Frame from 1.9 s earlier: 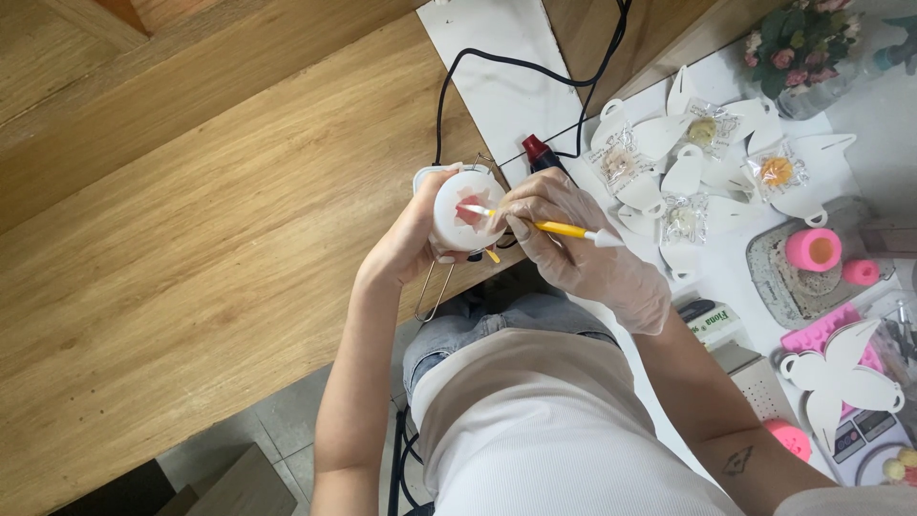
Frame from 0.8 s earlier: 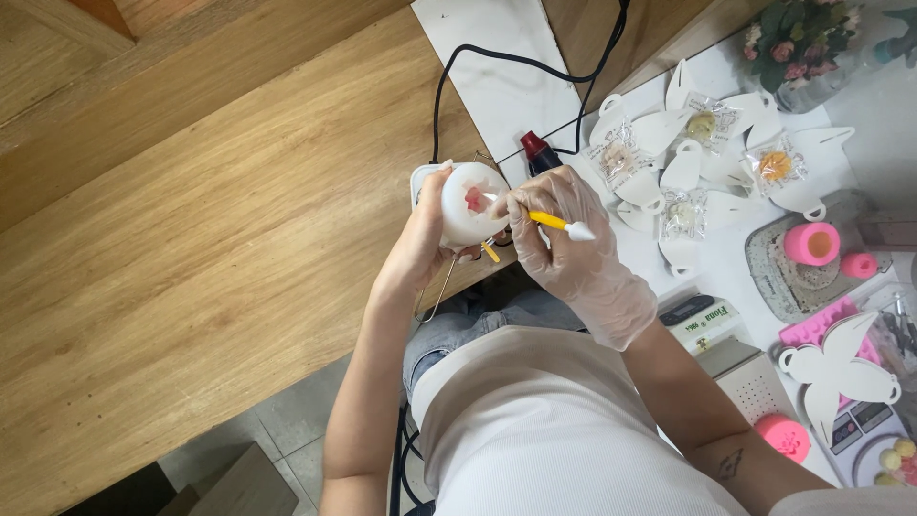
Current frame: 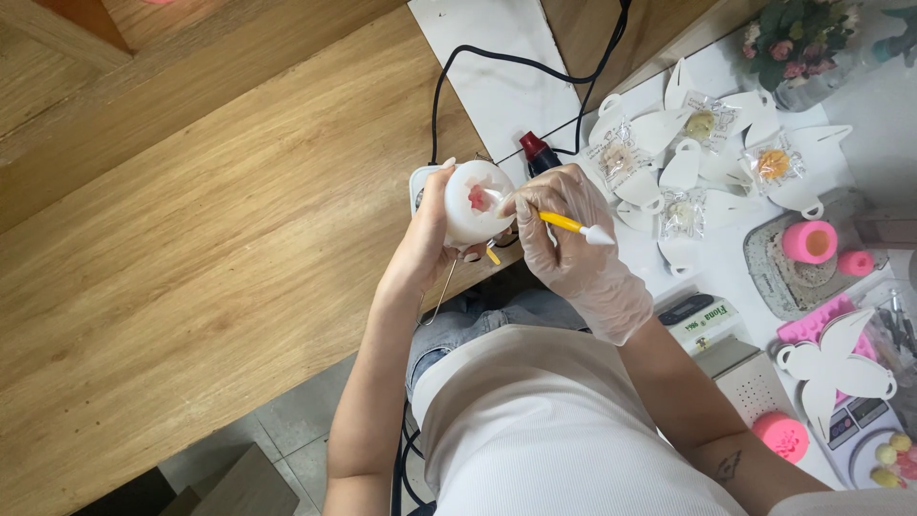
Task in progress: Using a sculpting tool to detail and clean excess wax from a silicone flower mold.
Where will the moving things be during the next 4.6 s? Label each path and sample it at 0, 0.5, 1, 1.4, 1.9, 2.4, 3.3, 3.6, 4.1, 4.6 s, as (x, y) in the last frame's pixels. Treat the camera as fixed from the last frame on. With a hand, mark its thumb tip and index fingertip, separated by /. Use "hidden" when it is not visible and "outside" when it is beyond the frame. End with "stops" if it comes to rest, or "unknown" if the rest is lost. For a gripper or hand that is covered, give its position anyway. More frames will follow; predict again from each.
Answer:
white silicone flower mold: (477, 201) (480, 206) (467, 214) (462, 219) (461, 214) (449, 211) (457, 220) (451, 223) (452, 215) (440, 210)
yellow sculpting tool with white tips: (549, 216) (556, 203) (554, 202) (554, 218) (557, 215) (515, 215) (524, 204) stops
left hand: (444, 162)/(491, 190) (444, 171)/(488, 193) (435, 170)/(476, 192) (432, 173)/(474, 200) (428, 178)/(458, 186) (457, 215)/(433, 181) (467, 247)/(439, 198) (462, 251)/(432, 201) (462, 243)/(432, 191) (453, 218)/(420, 190)
right hand: (517, 204)/(514, 212) (525, 192)/(516, 205) (519, 197)/(510, 212) (518, 224)/(518, 221) (525, 213)/(511, 218) (499, 220)/(489, 213) (506, 207)/(502, 201) (511, 204)/(508, 199) (506, 207)/(504, 204) (504, 211)/(503, 206)

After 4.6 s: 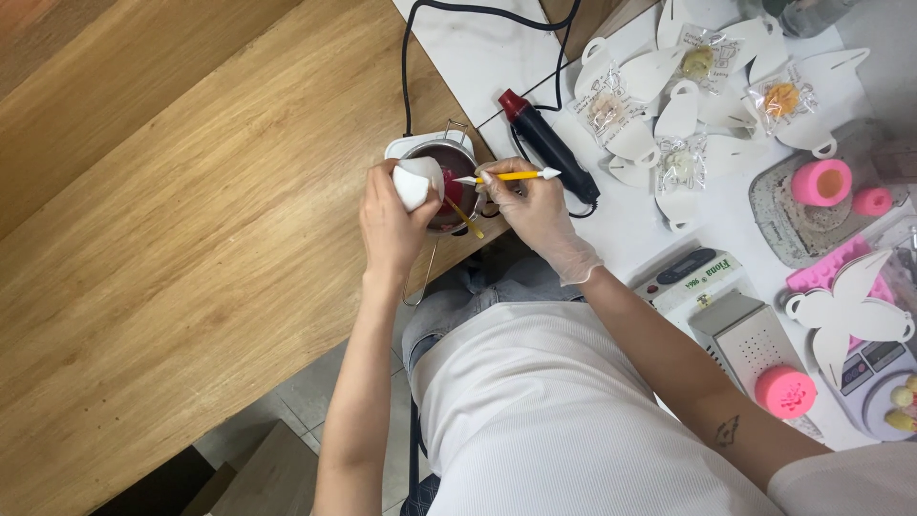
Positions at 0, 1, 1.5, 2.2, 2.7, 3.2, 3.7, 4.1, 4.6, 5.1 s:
white silicone flower mold: (418, 183) (429, 207) (438, 179) (417, 183) (457, 205) (458, 210) (457, 213) (460, 205) stops
yellow sculpting tool with white tips: (509, 176) (526, 206) (520, 178) (567, 177) (541, 228) (537, 220) (540, 216) (546, 210) (552, 199) (556, 203)
left hand: (434, 191)/(395, 163) (385, 187)/(429, 180) (433, 159)/(433, 163) (370, 154)/(440, 135) (411, 178)/(478, 155) (405, 165)/(487, 177) (417, 173)/(473, 192) (421, 163)/(474, 181) (427, 153)/(478, 175) (427, 153)/(474, 176)
right hand: (485, 180)/(484, 174) (501, 200)/(487, 199) (494, 179)/(480, 183) (563, 167)/(535, 167) (507, 214)/(501, 210) (502, 209)/(496, 206) (502, 219)/(489, 215) (506, 208)/(507, 208) (512, 194)/(504, 194) (514, 199)/(504, 202)

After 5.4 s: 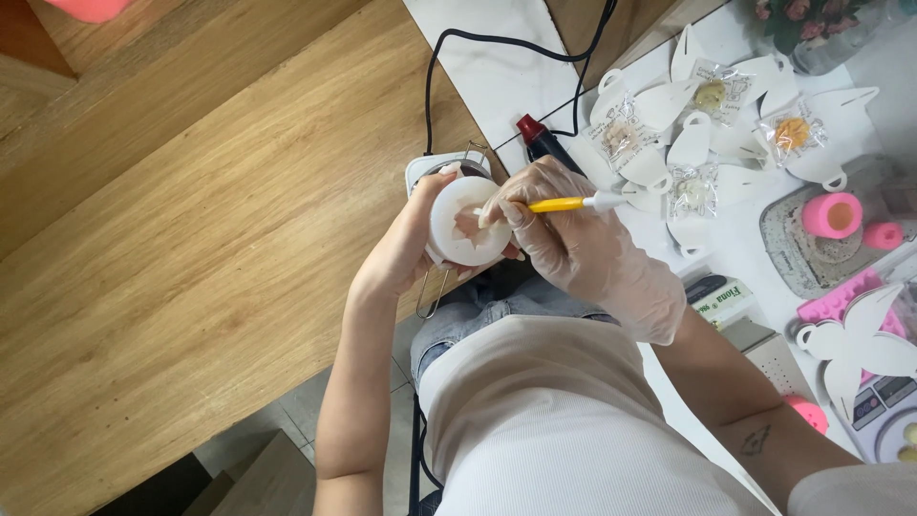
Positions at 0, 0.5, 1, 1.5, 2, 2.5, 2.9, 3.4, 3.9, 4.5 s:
white silicone flower mold: (470, 221) (470, 221) (469, 220) (465, 184) (447, 197) (403, 196) (408, 207) (438, 221) (443, 222) (441, 215)
yellow sculpting tool with white tips: (552, 205) (554, 198) (551, 186) (526, 198) (521, 201) (512, 195) (526, 197) (513, 225) (512, 202) (515, 206)
left hand: (441, 170)/(483, 197) (441, 169)/(485, 184) (450, 176)/(479, 191) (469, 206)/(463, 150) (457, 220)/(437, 170) (371, 171)/(403, 170) (373, 176)/(434, 177) (409, 189)/(458, 190) (421, 194)/(468, 193) (421, 195)/(457, 178)
right hand: (506, 205)/(499, 208) (513, 202)/(511, 203) (515, 195)/(508, 204) (501, 210)/(501, 204) (505, 207)/(494, 203) (495, 197)/(481, 198) (502, 196)/(482, 198) (478, 223)/(475, 220) (482, 207)/(479, 218) (482, 208)/(481, 211)

